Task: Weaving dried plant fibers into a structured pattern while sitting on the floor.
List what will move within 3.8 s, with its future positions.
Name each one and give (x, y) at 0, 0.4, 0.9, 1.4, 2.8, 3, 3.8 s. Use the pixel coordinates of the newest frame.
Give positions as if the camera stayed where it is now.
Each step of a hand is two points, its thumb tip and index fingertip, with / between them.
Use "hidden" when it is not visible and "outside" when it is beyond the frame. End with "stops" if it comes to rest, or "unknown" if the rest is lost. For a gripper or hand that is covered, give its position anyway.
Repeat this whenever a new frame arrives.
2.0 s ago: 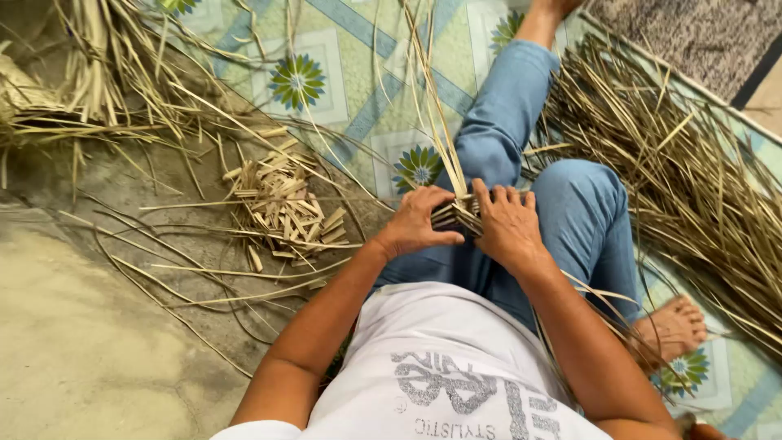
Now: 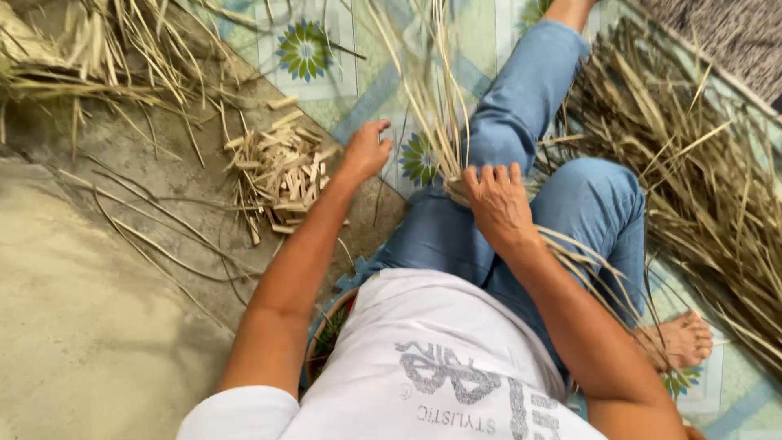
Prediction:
partly woven fiber piece: (459, 191) (469, 186) (454, 166) (467, 180) (478, 178) (481, 180) (474, 183)
left hand: (390, 141)/(391, 123) (455, 188)/(448, 172) (442, 173)/(440, 174) (457, 186)/(453, 183) (467, 166)/(459, 180) (468, 169)/(462, 182) (467, 164)/(443, 181)
right hand: (484, 187)/(474, 175) (484, 223)/(486, 171) (553, 165)/(548, 156) (740, 229)/(742, 169) (479, 195)/(480, 201) (478, 213)/(480, 219) unknown

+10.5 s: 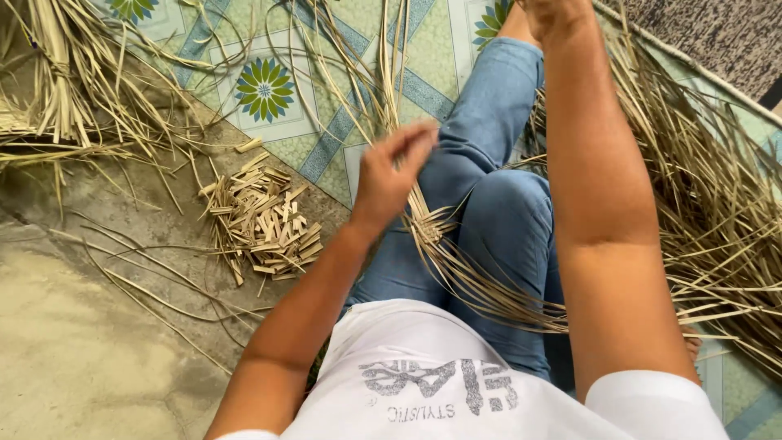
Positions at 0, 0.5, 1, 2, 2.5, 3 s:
single long fiber strip: hidden outside (609, 23) hidden hidden (375, 279)
left hand: (432, 142)/(438, 128) (502, 7)/outside (602, 31)/(606, 22) unknown

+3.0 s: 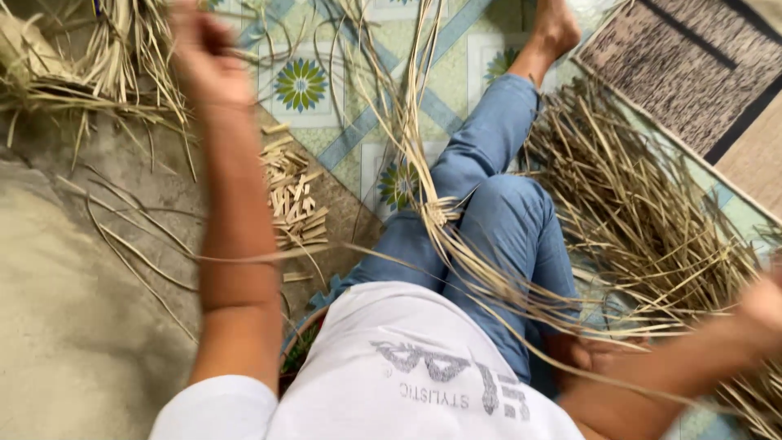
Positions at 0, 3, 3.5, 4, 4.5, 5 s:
single long fiber strip: (367, 251) (410, 172) (374, 182) (488, 206) (469, 197) (371, 183)
left hand: (179, 7)/(179, 10) (357, 185)/(361, 189) (279, 190)/(283, 196) (389, 188)/(390, 196) (458, 211)/(467, 206) (213, 174)/(212, 170)

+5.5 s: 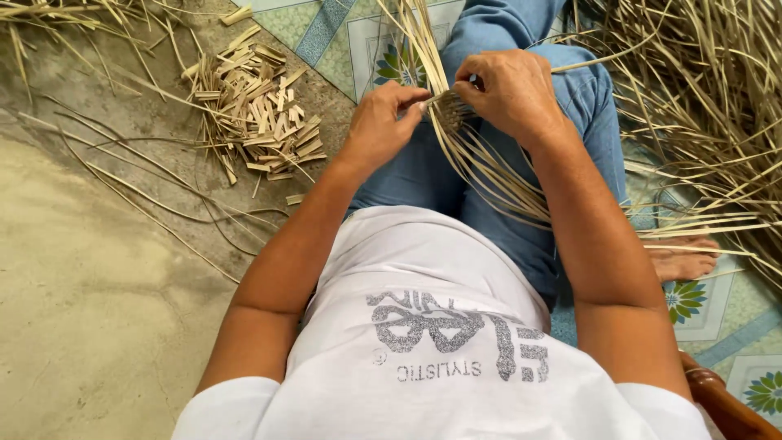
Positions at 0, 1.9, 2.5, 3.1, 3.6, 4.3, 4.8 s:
partly woven fiber piece: (447, 112) (444, 112) (442, 96) (439, 113) (447, 107) stops
single long fiber strip: (442, 93) (484, 78) (445, 86) (522, 100) (560, 75) (536, 79) (518, 81)
left hand: (422, 104)/(429, 94) (425, 97)/(425, 100) (427, 97)/(431, 89) (433, 97)/(434, 97) (435, 92)/(434, 97) (430, 99)/(433, 103) (431, 102)/(434, 102)
right hand: (460, 84)/(460, 79) (616, 49)/(612, 53) (450, 62)/(453, 64) (436, 131)/(441, 123) (466, 76)/(456, 80) (403, 45)/(442, 31) (503, 154)/(517, 120)

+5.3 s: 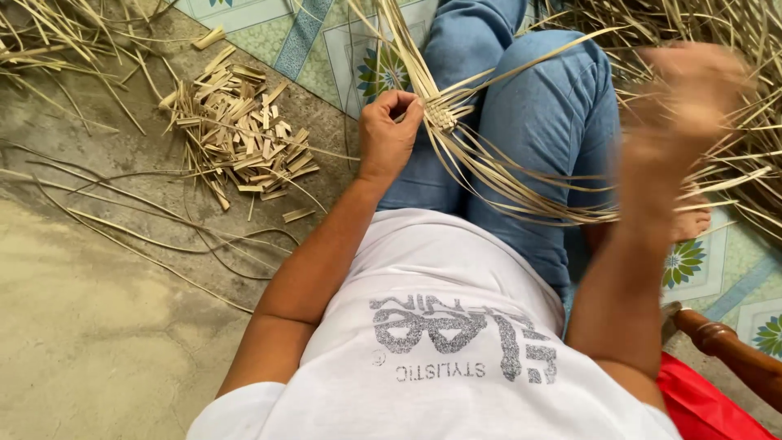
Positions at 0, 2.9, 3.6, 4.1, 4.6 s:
partly woven fiber piece: (439, 114) (441, 124) (436, 92) (385, 54) (428, 78)
left hand: (420, 102)/(421, 109) outside (418, 102)/(407, 105) (382, 69)/(376, 72) (414, 87)/(399, 84)
right hand: (667, 79)/(653, 44) (472, 144)/(476, 116) (513, 92)/(505, 86) outside (699, 237)/(757, 171)

